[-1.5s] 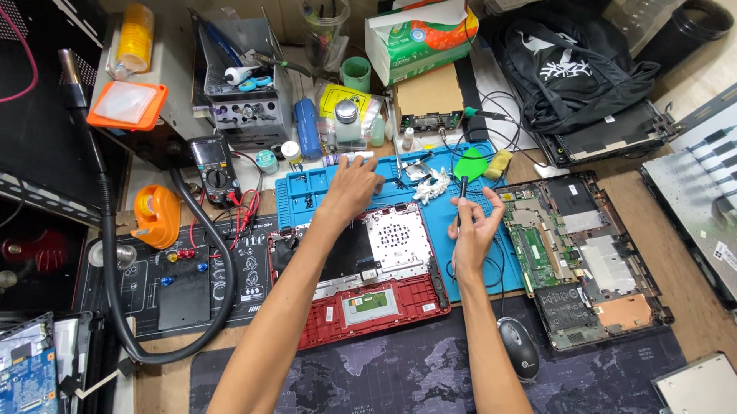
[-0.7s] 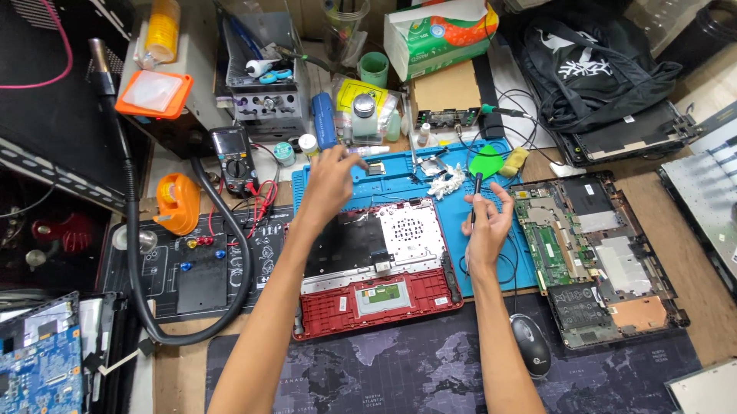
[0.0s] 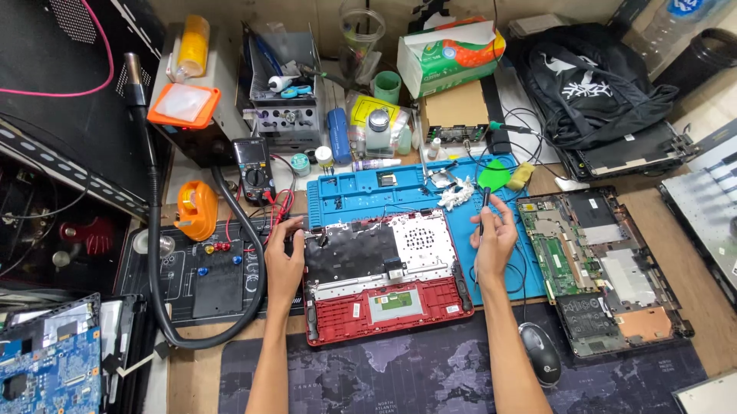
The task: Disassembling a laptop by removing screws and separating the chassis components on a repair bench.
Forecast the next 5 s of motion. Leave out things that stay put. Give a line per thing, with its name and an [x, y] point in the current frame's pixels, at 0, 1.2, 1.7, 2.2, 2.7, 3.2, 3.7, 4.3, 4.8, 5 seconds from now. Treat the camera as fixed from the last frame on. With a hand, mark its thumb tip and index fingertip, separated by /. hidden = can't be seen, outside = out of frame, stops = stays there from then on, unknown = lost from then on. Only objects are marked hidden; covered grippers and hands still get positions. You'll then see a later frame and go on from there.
left hand: [299, 232]/[304, 218] [299, 231]/[304, 218] [302, 237]/[310, 224] [303, 242]/[305, 224] [289, 247]/[288, 223] [287, 253]/[260, 212] [289, 251]/[266, 214] [289, 254]/[259, 213] [290, 256]/[266, 211] [290, 255]/[266, 211]

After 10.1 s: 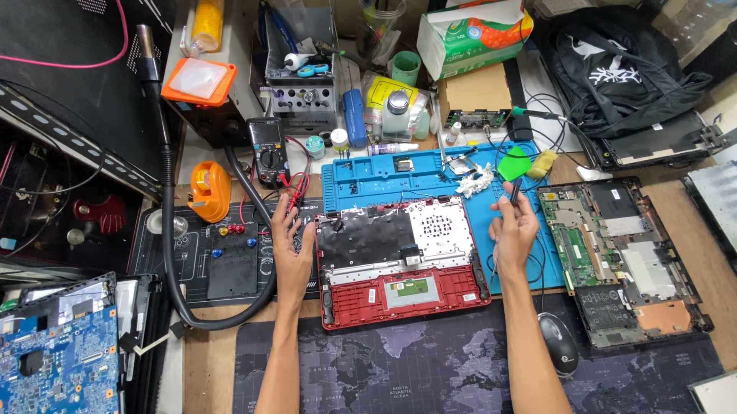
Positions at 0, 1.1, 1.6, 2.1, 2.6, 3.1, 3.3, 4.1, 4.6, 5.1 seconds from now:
black precision screwdriver: [515, 194] [519, 194] [520, 194] [517, 196] [506, 182] [402, 172] [366, 177] [319, 187] [298, 189] [303, 183]
left hand: [312, 225]/[284, 196] [305, 222]/[307, 227] [306, 223]/[308, 226] [314, 224]/[314, 217] [319, 225]/[318, 214] [309, 227]/[314, 216] [308, 230]/[314, 215] [314, 228]/[317, 220] stops
right hand: [502, 199]/[505, 184] [503, 198]/[506, 189] [503, 198]/[506, 188] [521, 198]/[505, 188] [505, 186]/[493, 179] [395, 184]/[393, 167] [356, 187]/[358, 166] [319, 195]/[323, 168] [292, 186]/[293, 175] [291, 191]/[301, 176]

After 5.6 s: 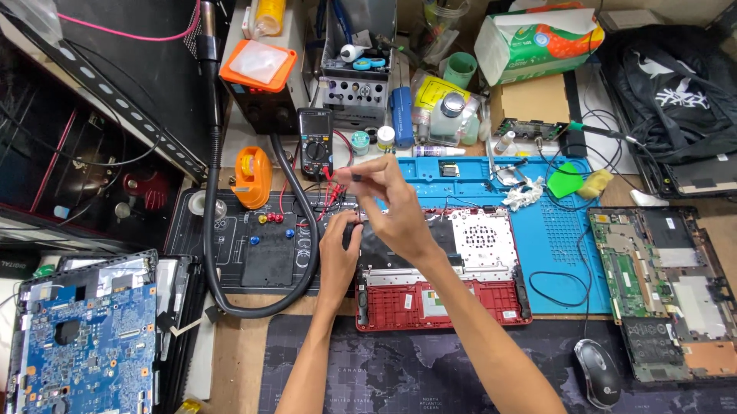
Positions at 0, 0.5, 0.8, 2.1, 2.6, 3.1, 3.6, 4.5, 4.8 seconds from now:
black precision screwdriver: [357, 184] [350, 187] [350, 188] [364, 204] [557, 192] [540, 205] stops
left hand: [361, 227]/[361, 223] [361, 228]/[361, 225] [361, 227]/[361, 224] [362, 228]/[363, 224] [357, 225]/[360, 226] [377, 214]/[375, 216] [464, 186]/[461, 189] [448, 184]/[457, 191] [445, 188]/[457, 194]
right hand: [348, 190]/[349, 175] [351, 191]/[348, 178] [353, 193]/[349, 176] [363, 207]/[363, 186] [544, 196]/[584, 191] [543, 213]/[564, 205] stops

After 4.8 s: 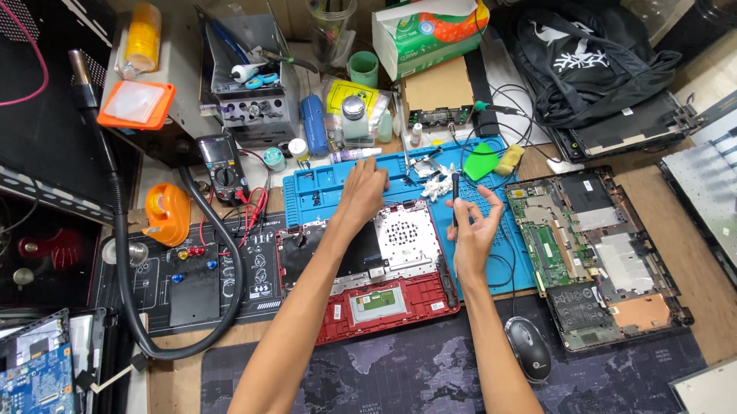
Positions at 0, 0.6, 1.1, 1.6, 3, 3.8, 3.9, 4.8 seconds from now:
black precision screwdriver: [455, 190] [455, 191] [456, 192] [456, 192] [459, 193] [354, 162] [300, 155] [209, 125]
left hand: [371, 190]/[382, 193] [370, 193]/[383, 191] [364, 195]/[376, 195] [367, 194]/[379, 197] [268, 235]/[280, 224] stops
right hand: [460, 201]/[480, 189] [460, 201]/[480, 189] [459, 202]/[478, 190] [459, 203]/[480, 192] [459, 202]/[455, 193] [350, 159]/[355, 147] [291, 160]/[299, 141] [212, 129]/[195, 120]

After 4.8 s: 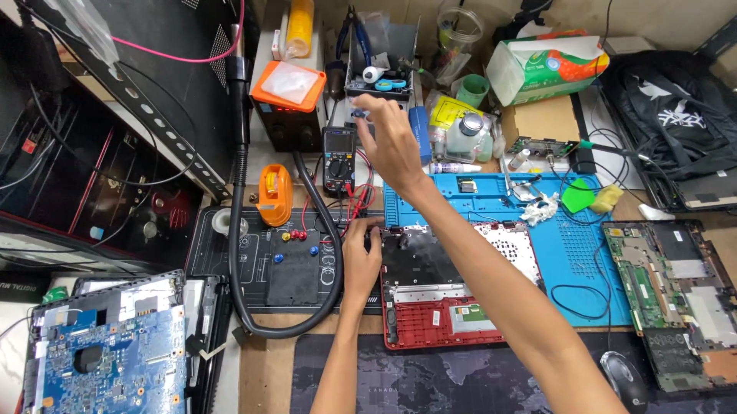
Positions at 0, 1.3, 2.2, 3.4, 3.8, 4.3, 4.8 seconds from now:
left hand: [373, 229]/[384, 219] [377, 238]/[389, 229] [398, 324]/[390, 292] [412, 340]/[391, 289] [411, 342]/[388, 294] [410, 340]/[367, 289] [411, 332]/[364, 283]
right hand: [358, 118]/[352, 107] [516, 303]/[516, 282] [553, 307]/[610, 288] [538, 312]/[552, 284] [539, 307]/[545, 286] [459, 349]/[464, 335] [468, 332]/[471, 326]

